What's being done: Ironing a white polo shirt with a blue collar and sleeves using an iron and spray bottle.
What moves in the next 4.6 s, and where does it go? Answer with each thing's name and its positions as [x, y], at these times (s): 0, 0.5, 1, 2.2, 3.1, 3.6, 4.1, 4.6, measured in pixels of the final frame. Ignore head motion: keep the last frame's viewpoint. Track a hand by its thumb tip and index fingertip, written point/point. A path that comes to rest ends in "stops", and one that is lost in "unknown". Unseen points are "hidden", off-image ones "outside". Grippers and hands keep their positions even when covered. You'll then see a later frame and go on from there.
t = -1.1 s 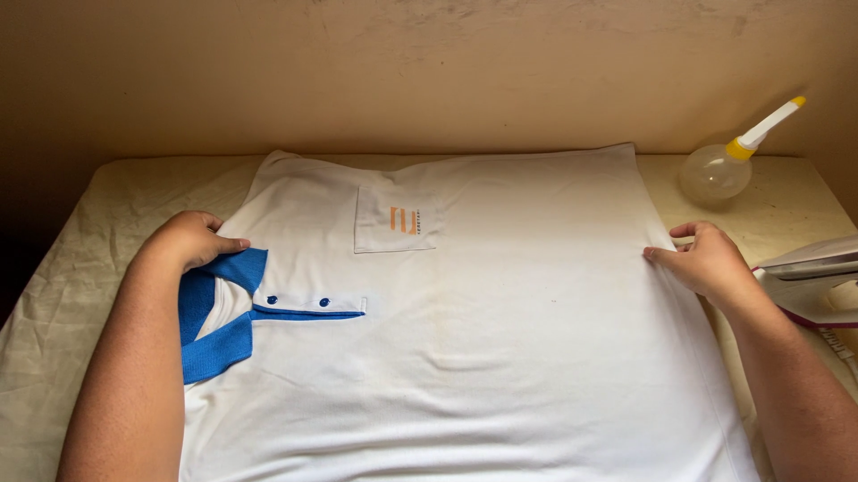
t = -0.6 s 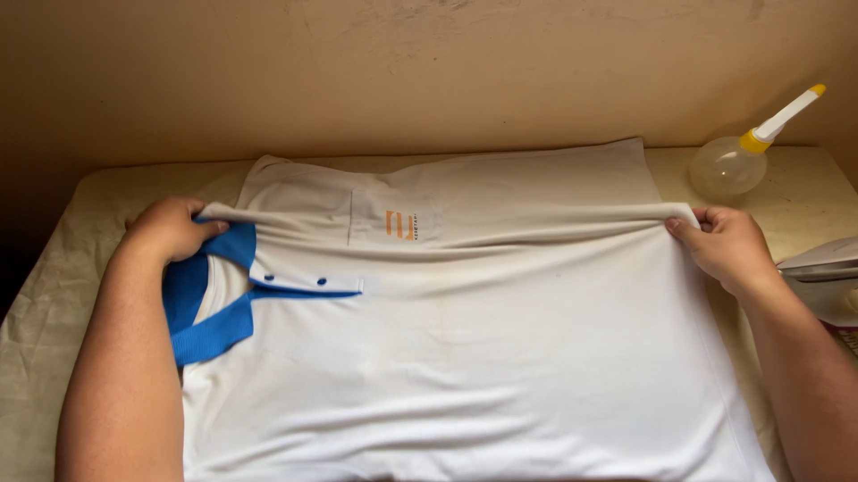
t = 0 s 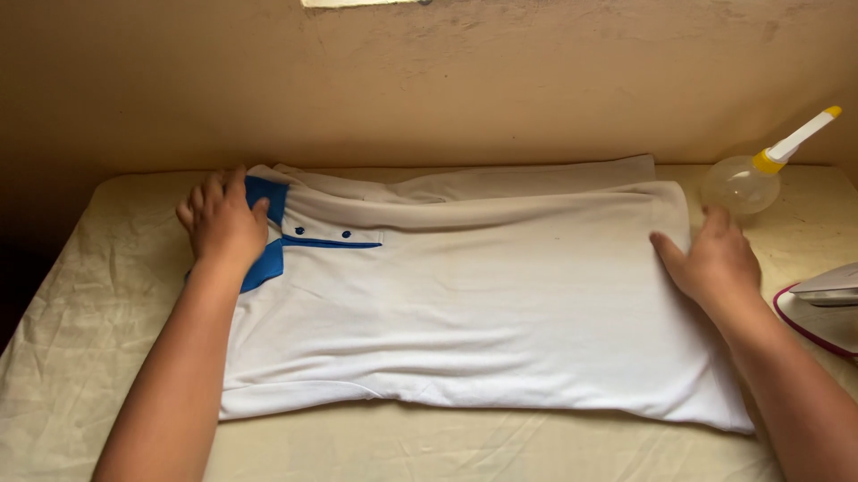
white polo shirt with blue collar: [469, 281] [467, 288] [465, 294] [428, 278] [451, 278] [457, 299] [453, 316] [456, 318]
left hand: [261, 204]/[235, 172] [230, 374]/[198, 390] [208, 410]/[205, 390] [207, 379]/[188, 367] [200, 303]/[191, 309] [209, 428]/[189, 420] outside/[173, 480] [215, 352]/[198, 389]
right hand: [660, 237]/[713, 211] [700, 385]/[740, 420] [733, 417]/[742, 384] [746, 437]/[743, 424] [716, 344]/[701, 331] [762, 424]/[740, 412] [789, 461]/[770, 441] [725, 371]/[750, 370]

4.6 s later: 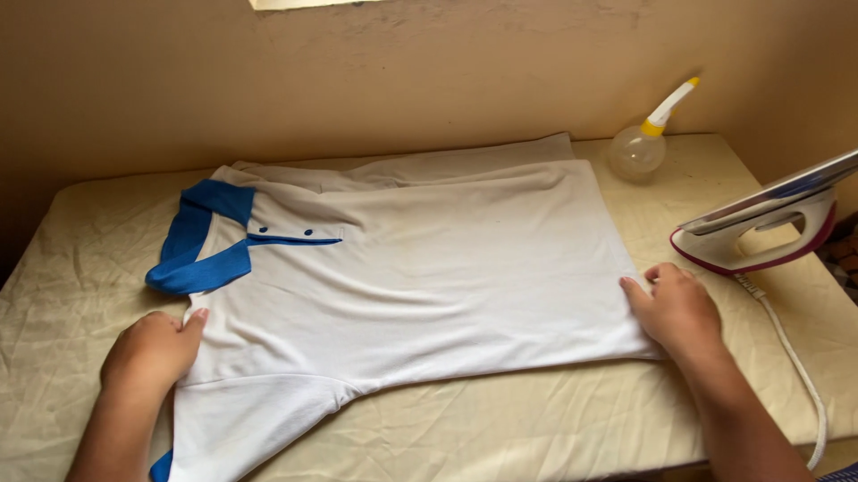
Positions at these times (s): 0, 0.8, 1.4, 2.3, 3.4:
white and pink clothes iron: [761, 225] [761, 225] [761, 225] [552, 268] [472, 309]
left hand: [199, 314]/[185, 351] [197, 364]/[162, 373] [274, 355]/[239, 308] [440, 432]/[449, 384] [381, 406]/[343, 310]
right hand: [628, 285]/[649, 284] [635, 335]/[666, 319] [750, 303]/[816, 291] [572, 279]/[581, 242] [447, 309]/[476, 282]

